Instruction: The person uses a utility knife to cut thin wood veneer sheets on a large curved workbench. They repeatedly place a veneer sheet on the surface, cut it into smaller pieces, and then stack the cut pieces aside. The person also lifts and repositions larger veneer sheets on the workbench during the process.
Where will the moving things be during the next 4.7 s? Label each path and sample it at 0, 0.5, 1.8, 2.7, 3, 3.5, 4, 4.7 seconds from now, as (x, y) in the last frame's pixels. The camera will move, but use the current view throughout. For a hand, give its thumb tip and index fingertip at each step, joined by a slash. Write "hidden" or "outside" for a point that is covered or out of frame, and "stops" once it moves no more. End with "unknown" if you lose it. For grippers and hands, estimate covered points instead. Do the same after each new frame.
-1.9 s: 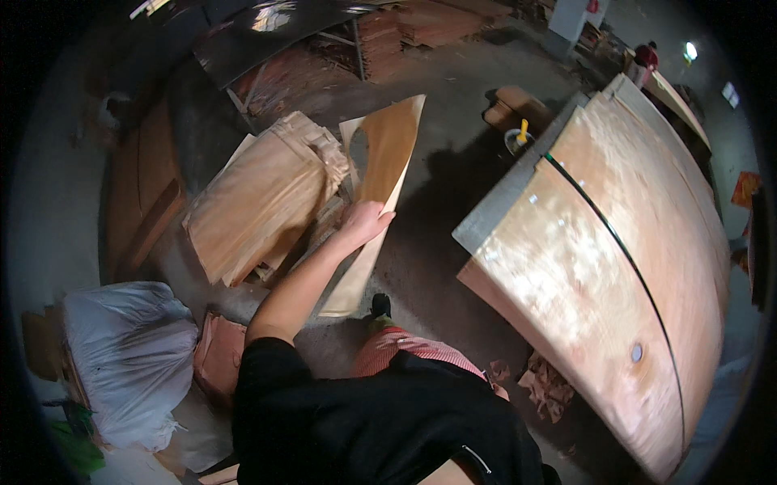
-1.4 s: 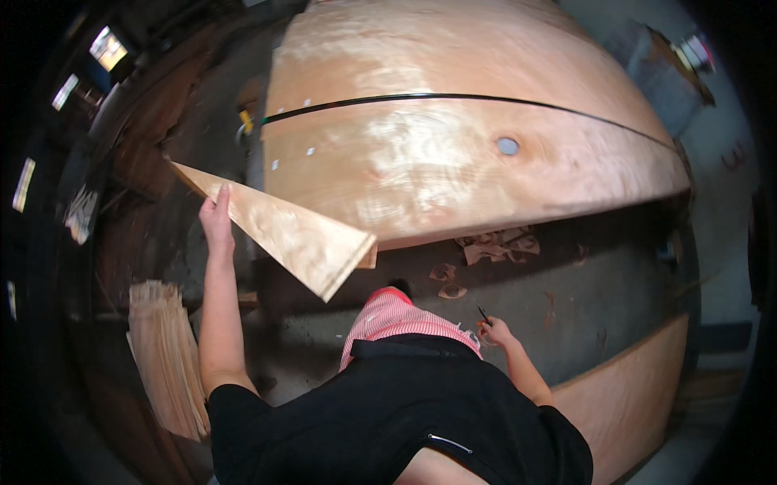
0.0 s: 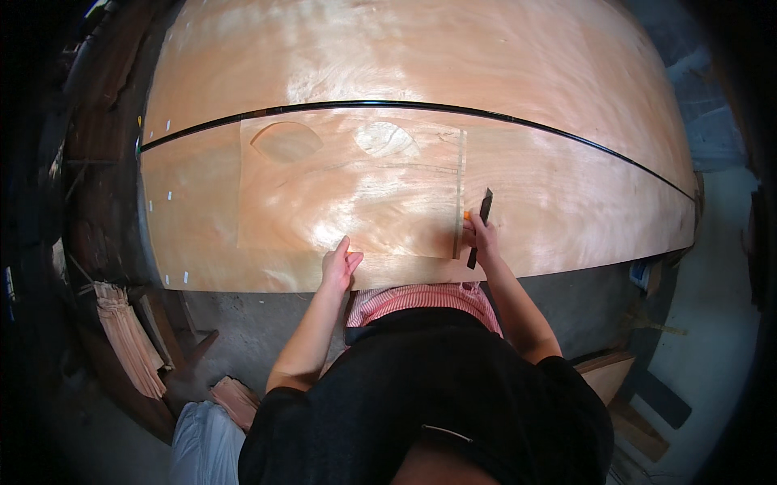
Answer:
black utility knife: (482, 218) (488, 215) (451, 194) (418, 175) (447, 221) (443, 223) (478, 221) (492, 168)
left hand: (346, 238)/(351, 245) (356, 201)/(348, 180) (356, 194)/(332, 175) stops
right hand: (471, 214)/(466, 224) (472, 218)/(475, 220) (467, 195)/(462, 194) (435, 184)/(433, 179) (455, 239)/(455, 229) (450, 239)/(450, 232) (472, 223)/(475, 219) (474, 180)/(482, 182)

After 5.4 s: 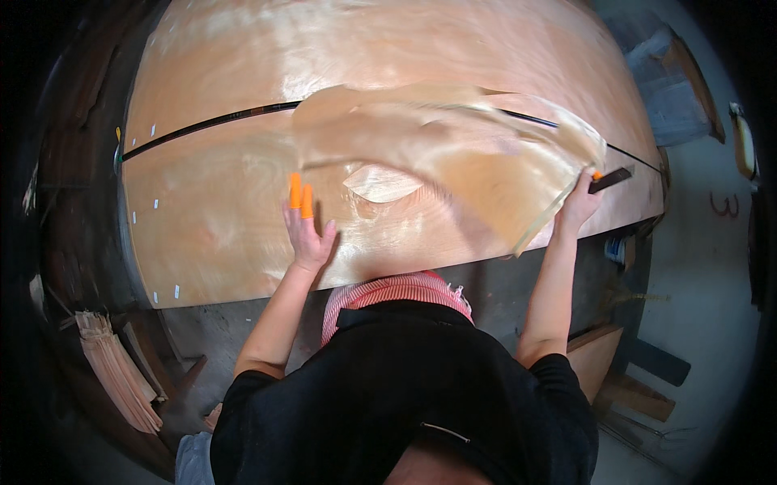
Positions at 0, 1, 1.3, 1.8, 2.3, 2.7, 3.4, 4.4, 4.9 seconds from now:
small veneer sheet with leaf-shaped cutouts: (455, 148) (481, 128) stops
black utility knife: (607, 181) (730, 275) hidden (740, 199) (636, 229) (730, 237) (741, 231) (484, 205) (430, 175)
leaf-shaped veneer patch: (382, 183) (396, 183) (401, 183) (397, 182) (400, 183) (404, 186) (402, 180) stops
white tape strip: hidden hidden hidden hidden (696, 215) (712, 215) (704, 226) (473, 224) (422, 197)
left hand: (339, 219)/(311, 187) (407, 224)/(406, 188) (406, 225)/(406, 191) (403, 224)/(403, 190) (403, 227)/(404, 192) (403, 225)/(405, 190) (408, 225)/(405, 191) (408, 224)/(405, 190) (420, 219)/(422, 192)
right hand: (586, 169)/(586, 169) (722, 259)/(725, 252) unknown

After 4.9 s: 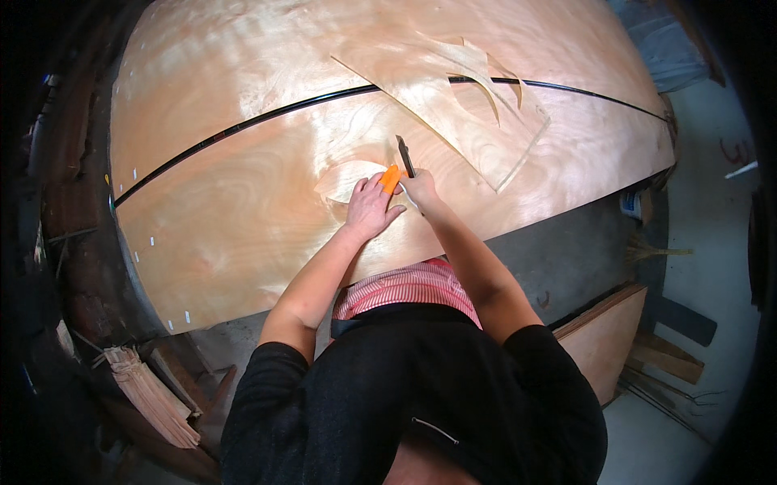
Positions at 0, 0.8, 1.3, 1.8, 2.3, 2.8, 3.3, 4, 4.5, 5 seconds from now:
black utility knife: (407, 161) (407, 169) (344, 179) (345, 178) (344, 181) (345, 176) (367, 160) (387, 196) (439, 185) (521, 168)
white tape strip: (402, 186) (396, 173) (323, 185) (322, 187) (323, 189) (337, 185) (366, 186) (373, 203) (429, 189) (508, 162)
left hand: (400, 211)/(397, 182) (363, 217)/(353, 190) (338, 216)/(328, 205) (336, 218)/(324, 200) (336, 216)/(316, 197) (344, 218)/(322, 193) (355, 189)/(352, 167) (369, 226)/(362, 200) (380, 235)/(370, 202) (378, 236)/(369, 204)
right hand: (397, 175)/(397, 181) (404, 190)/(405, 196) (334, 191)/(341, 195) (336, 190)/(342, 193) (338, 194)/(343, 197) (358, 182)/(365, 184) (362, 174)/(366, 180) (381, 210)/(381, 218) (438, 196)/(436, 200) (512, 164)/(508, 170)

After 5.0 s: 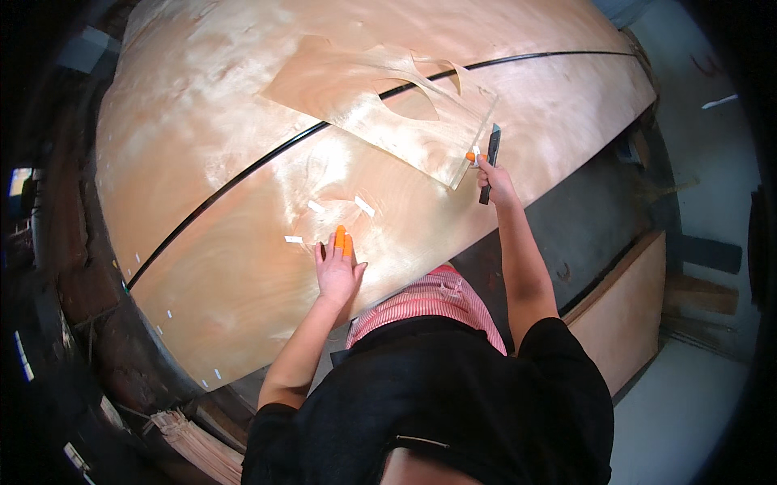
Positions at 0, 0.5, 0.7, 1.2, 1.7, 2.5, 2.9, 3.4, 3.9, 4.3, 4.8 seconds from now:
small veneer sheet with leaf-shaped cutouts: (391, 109) (371, 152) (382, 198) (328, 291) (249, 421) (214, 464) (197, 449) hidden hidden hidden hidden
black utility knife: (490, 158) (444, 240) (459, 301) (391, 379) (373, 418) (251, 420) (173, 362) (144, 260) (111, 200) (105, 198) (195, 324)
long black rod with green end cap: (325, 124) (325, 124) (325, 124) (325, 124) (325, 124) (325, 124) (325, 124) (143, 247) (107, 251) (119, 237) (157, 192)
large veneer sheet: (340, 164) (340, 164) (340, 164) (340, 164) (340, 164) (340, 164) (340, 164) (340, 164) (109, 235) (98, 222) (186, 214)
left hand: (364, 265)/(347, 237) (363, 216)/(373, 214) (386, 237)/(400, 238) (299, 333)/(303, 328) (230, 445)/(227, 441) (207, 472)/(209, 472) (180, 434)/(182, 433) (144, 360)/(144, 353) (115, 296)/(117, 284) (117, 293)/(122, 289) (137, 293)/(139, 289)
right hand: (480, 157)/(478, 163) (427, 252)/(427, 260) (434, 305)/(433, 303) (389, 387)/(388, 382) (376, 425)/(380, 425) (259, 433)/(256, 417) (173, 359)/(173, 356) (143, 269)/(146, 265) (108, 203)/(112, 199) (105, 204)/(106, 197) (190, 321)/(192, 315)

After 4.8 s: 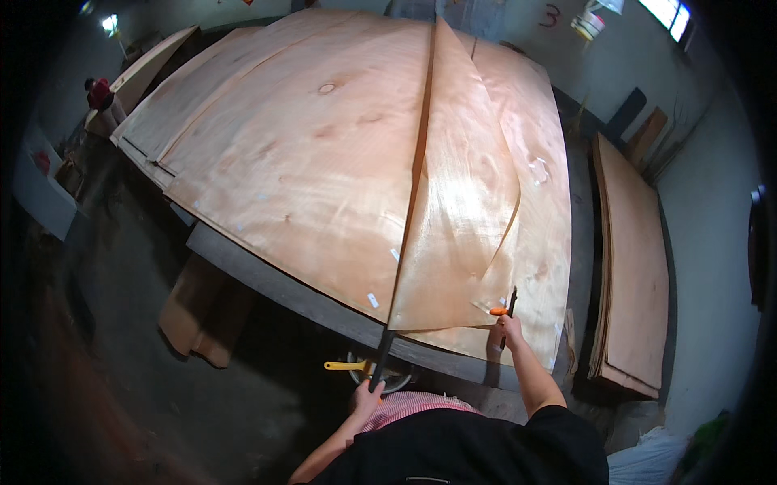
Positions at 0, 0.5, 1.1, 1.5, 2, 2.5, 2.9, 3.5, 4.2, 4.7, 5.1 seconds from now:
black utility knife: (510, 310) (477, 340) (577, 338) (628, 381) (663, 388) (664, 387) (656, 392) (645, 392) (628, 390) (622, 396) (618, 395)
long black rod with green end cap: (412, 206) (396, 341) (499, 356) (563, 410) (620, 430) (623, 427) (612, 430) (614, 423) stops
large veneer sheet: (474, 194) (490, 212) (516, 209) (566, 249) (598, 273) (598, 276) (605, 283) (607, 283) (587, 291) (577, 321) (573, 323)
leaf-shaped veneer patch: (539, 171) (539, 171) (576, 193) (595, 206) (614, 220) (605, 225) (609, 235) (611, 250) (599, 263) (599, 268) (599, 270)
left hand: (382, 383)/(376, 382) (435, 366)/(424, 355) (453, 396)/(448, 391) (525, 393)/(516, 392) (559, 361)/(551, 374) (539, 362)/(544, 364) (527, 364)/(530, 363) (541, 364)/(541, 365) (543, 371)/(542, 372) (526, 373)/(527, 371) (533, 368)/(533, 372)
right hand: (501, 318)/(497, 313) (472, 347)/(468, 338) (562, 343)/(556, 344) (617, 387)/(615, 382) (654, 392)/(654, 387) (656, 389)/(655, 385) (649, 395)/(648, 393) (641, 396)/(645, 394) (625, 394)/(629, 393) (616, 398)/(624, 395) (613, 397)/(620, 395)

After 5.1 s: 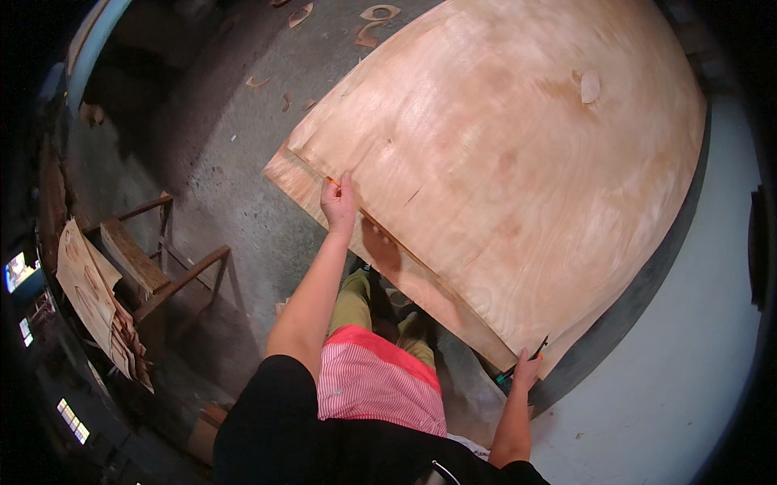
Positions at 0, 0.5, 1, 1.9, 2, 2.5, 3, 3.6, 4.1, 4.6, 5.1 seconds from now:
black utility knife: (538, 350) (526, 345) (532, 343) (526, 351) (531, 345) (528, 347) (523, 345) (500, 350) hidden hidden hidden
long black rod with green end cap: (505, 375) (487, 370) (496, 368) (492, 376) (497, 372) (495, 373) (489, 370) (470, 370) (487, 392) (555, 365) (618, 272)
large veneer sheet: (510, 164) (500, 159) (498, 154) (504, 140) (497, 137) (492, 147) (489, 155) (493, 208) (560, 234) (593, 214) (624, 171)
leaf-shaped veneer patch: (589, 87) (582, 76) (581, 78) (574, 72) (567, 63) (574, 70) (576, 75) (578, 78) stops
left hand: (341, 173)/(345, 187) (322, 163)/(322, 170) (330, 169)/(331, 176) (311, 179)/(313, 184) (311, 180)/(312, 183) (312, 172)/(316, 181) (307, 175)/(306, 183) (417, 273)/(416, 239) (407, 272)/(407, 231) (423, 273)/(415, 253) (321, 302)/(312, 285)
right hand: (526, 349)/(540, 353) (509, 341)/(525, 345) (515, 341)/(530, 346) (516, 347)/(525, 350) (517, 346)/(527, 349) (515, 342)/(522, 344) (507, 342)/(521, 343) (490, 343)/(495, 346) (462, 412)/(461, 416) (467, 444)/(467, 447) (428, 417)/(433, 415)

